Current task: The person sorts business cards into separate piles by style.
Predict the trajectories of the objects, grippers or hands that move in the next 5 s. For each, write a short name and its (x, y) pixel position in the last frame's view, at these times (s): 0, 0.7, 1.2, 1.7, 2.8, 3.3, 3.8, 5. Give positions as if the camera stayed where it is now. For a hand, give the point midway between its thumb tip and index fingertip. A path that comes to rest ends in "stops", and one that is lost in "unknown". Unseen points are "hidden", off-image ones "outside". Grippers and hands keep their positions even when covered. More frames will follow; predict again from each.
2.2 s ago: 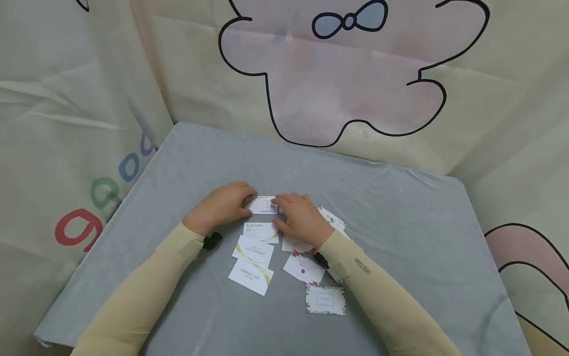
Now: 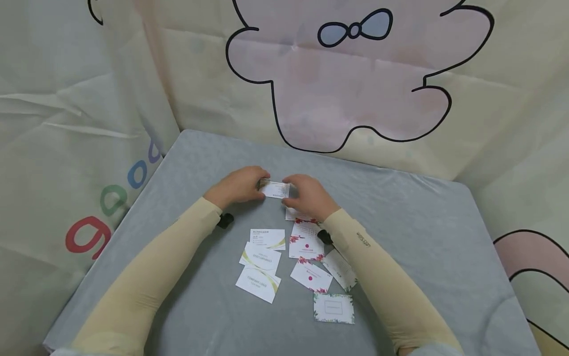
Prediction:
white business card with yellow curves: (258, 284) (257, 280) (257, 281) (269, 235) (274, 190) stops
left hand: (269, 188) (250, 275) (249, 278) (262, 236) (269, 188) (269, 188) (267, 197) (254, 254)
right hand: (286, 192) (273, 289) (274, 293) (283, 240) (284, 190) (283, 190) (285, 200) (279, 263)

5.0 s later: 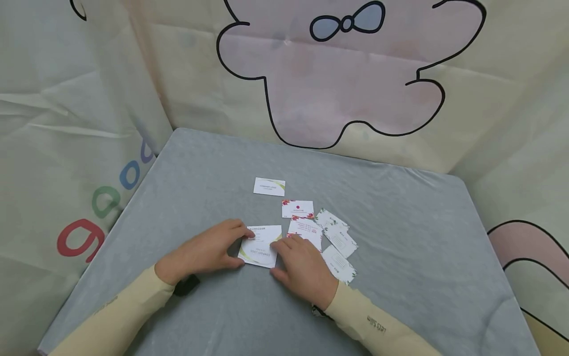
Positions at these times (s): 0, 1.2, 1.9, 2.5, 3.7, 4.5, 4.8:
white business card with yellow curves: (258, 252) (269, 187) (269, 187) (268, 186) (268, 186) hidden hidden
white business card with yellow curves: (265, 233) (265, 233) (265, 233) (265, 233) (264, 202) (264, 186) (264, 186)
left hand: (250, 252) (265, 185) (265, 185) (258, 217) (262, 204) (263, 188) (264, 187)
right hand: (276, 261) (283, 188) (283, 189) (281, 227) (285, 213) (284, 196) (284, 195)

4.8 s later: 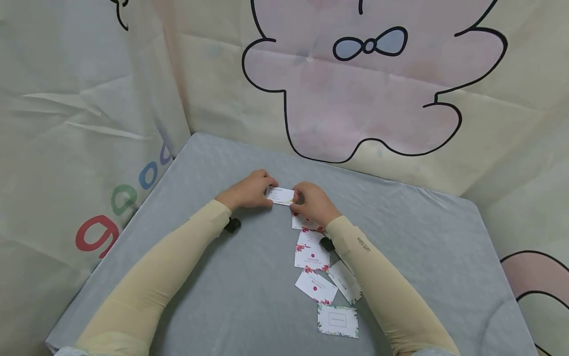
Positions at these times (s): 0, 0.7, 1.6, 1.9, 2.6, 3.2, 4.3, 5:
red floral business card: (300, 222) (305, 219) (320, 212) (321, 204) (318, 203) (318, 203) (318, 203) hidden
red floral business card: (317, 287) (317, 287) (317, 287) (317, 287) (317, 287) (314, 283) (311, 261) (316, 204)
left hand: (278, 195) (303, 210) (316, 210) (316, 202) (317, 237) (316, 284) (310, 261) (314, 205)
right hand: (297, 205) (317, 219) (331, 221) (333, 213) (332, 240) (331, 306) (329, 278) (330, 214)

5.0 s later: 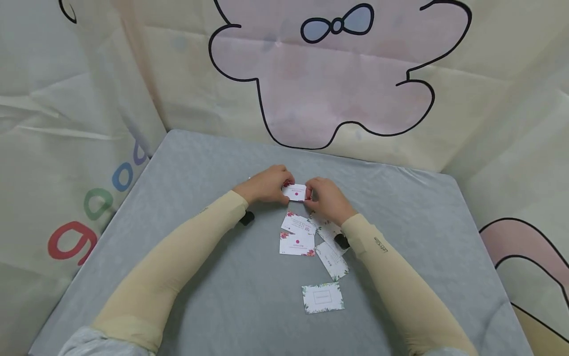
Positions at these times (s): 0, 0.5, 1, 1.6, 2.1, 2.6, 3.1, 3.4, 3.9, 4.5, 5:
red floral business card: (297, 244) (297, 244) (297, 244) (295, 243) (295, 244) (294, 213) (294, 190) stops
left hand: (294, 193) (294, 191) (296, 192) (290, 243) (287, 246) (290, 215) (290, 191) (289, 191) (293, 190) (295, 221) (293, 223)
right hand: (311, 201) (310, 198) (311, 200) (314, 258) (314, 257) (312, 224) (310, 198) (309, 198) (310, 199) (310, 237) (309, 237)

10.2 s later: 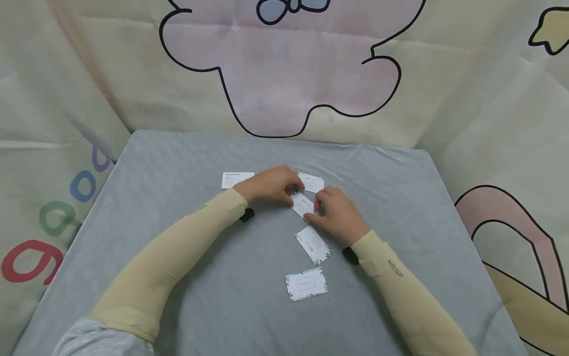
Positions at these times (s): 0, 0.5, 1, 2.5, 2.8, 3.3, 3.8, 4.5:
green leaf-bordered business card: (303, 206) (302, 206) (304, 201) (309, 184) (309, 184) (309, 184) (309, 184) hidden
green leaf-bordered business card: (313, 245) (313, 245) (313, 245) (313, 245) (312, 243) (309, 243) (308, 234) (307, 182)
left hand: (301, 198) (301, 202) (303, 200) (308, 224) (312, 235) (311, 236) (307, 230) (305, 179)
right hand: (316, 215) (315, 219) (320, 213) (331, 229) (322, 262) (321, 263) (323, 253) (322, 192)

